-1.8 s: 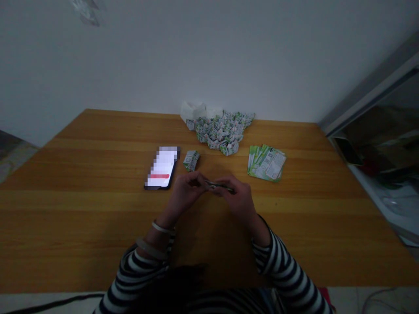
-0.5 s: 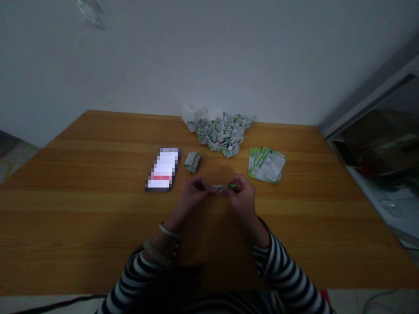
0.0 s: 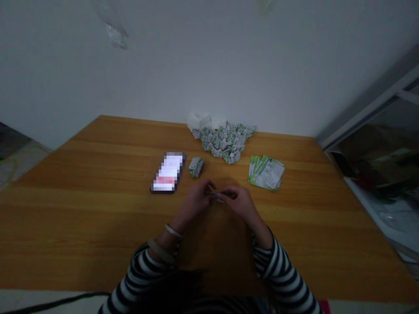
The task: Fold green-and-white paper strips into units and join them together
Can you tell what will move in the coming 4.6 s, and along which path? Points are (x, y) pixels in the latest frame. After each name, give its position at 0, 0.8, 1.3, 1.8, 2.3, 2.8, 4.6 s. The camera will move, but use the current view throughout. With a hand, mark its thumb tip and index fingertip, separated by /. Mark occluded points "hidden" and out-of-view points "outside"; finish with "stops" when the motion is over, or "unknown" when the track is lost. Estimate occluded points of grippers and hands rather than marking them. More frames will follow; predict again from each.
folded green-and-white paper strip: (218, 195) (220, 193) (223, 193) (231, 182) (230, 184) (230, 188) hidden
stack of folded paper units: (196, 167) (196, 167) (196, 167) (208, 173) (224, 180) (223, 186) (202, 174)
left hand: (215, 196)/(217, 188) (218, 186)/(216, 179) (223, 187)/(223, 177) (208, 163)/(209, 159) (225, 172)/(230, 163) (230, 178)/(235, 166) (204, 163)/(202, 161)
right hand: (218, 195)/(217, 194) (222, 191)/(219, 195) (222, 195)/(222, 197) (231, 185)/(229, 182) (229, 186)/(226, 184) (228, 188)/(226, 190) (250, 125)/(248, 125)

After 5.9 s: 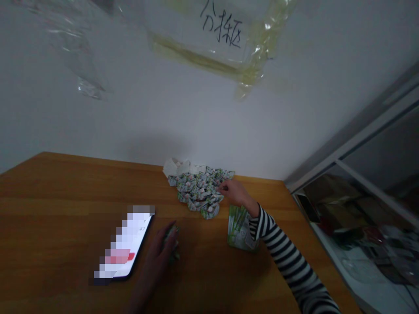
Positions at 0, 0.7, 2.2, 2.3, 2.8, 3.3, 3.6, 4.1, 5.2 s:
joined green-and-white paper piece: hidden hidden hidden hidden (229, 173) (226, 173) (231, 180) (245, 181) (245, 181)
left hand: (176, 231)/(175, 222) (175, 229)/(174, 221) (169, 228)/(168, 217) (170, 228)/(168, 217) (170, 227)/(169, 217) (169, 227)/(168, 217) (170, 228)/(170, 217) stops
right hand: (220, 192)/(218, 192) (213, 201)/(210, 202) (214, 182)/(208, 181) (217, 181)/(211, 179) (235, 175)/(231, 171) (230, 175)/(228, 171) (237, 177)/(235, 174) (228, 185)/(225, 180) (222, 189)/(219, 181)

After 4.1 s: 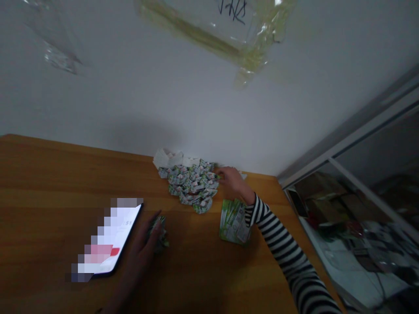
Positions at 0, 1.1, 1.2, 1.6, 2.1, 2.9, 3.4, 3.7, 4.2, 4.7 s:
joined green-and-white paper piece: hidden (212, 174) (212, 174) (212, 175) (213, 186) (230, 190) stops
joined green-and-white paper piece: (203, 205) (203, 205) (203, 205) (203, 205) (203, 205) (211, 207) (218, 216) (218, 216) (211, 225) (204, 236)
joined green-and-white paper piece: hidden hidden hidden hidden (190, 198) (190, 198) (189, 197) (194, 200) (190, 202) (190, 245)
right hand: (221, 179)/(219, 174) (215, 184)/(213, 176) (215, 183)/(213, 176) (213, 186)/(214, 179) (221, 192)/(220, 191) (213, 210)/(212, 206) (199, 197)/(199, 191) (205, 203)/(203, 204) (190, 202)/(196, 189) (192, 224)/(193, 213)

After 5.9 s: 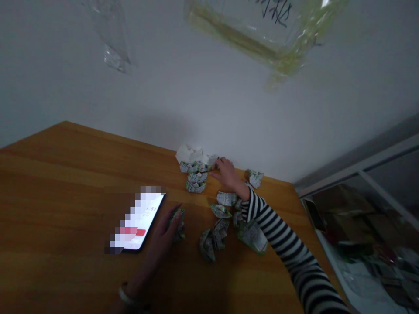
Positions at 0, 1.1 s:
joined green-and-white paper piece: (212, 162) (227, 183)
right hand: (210, 176)/(212, 169) (228, 186)/(227, 177)

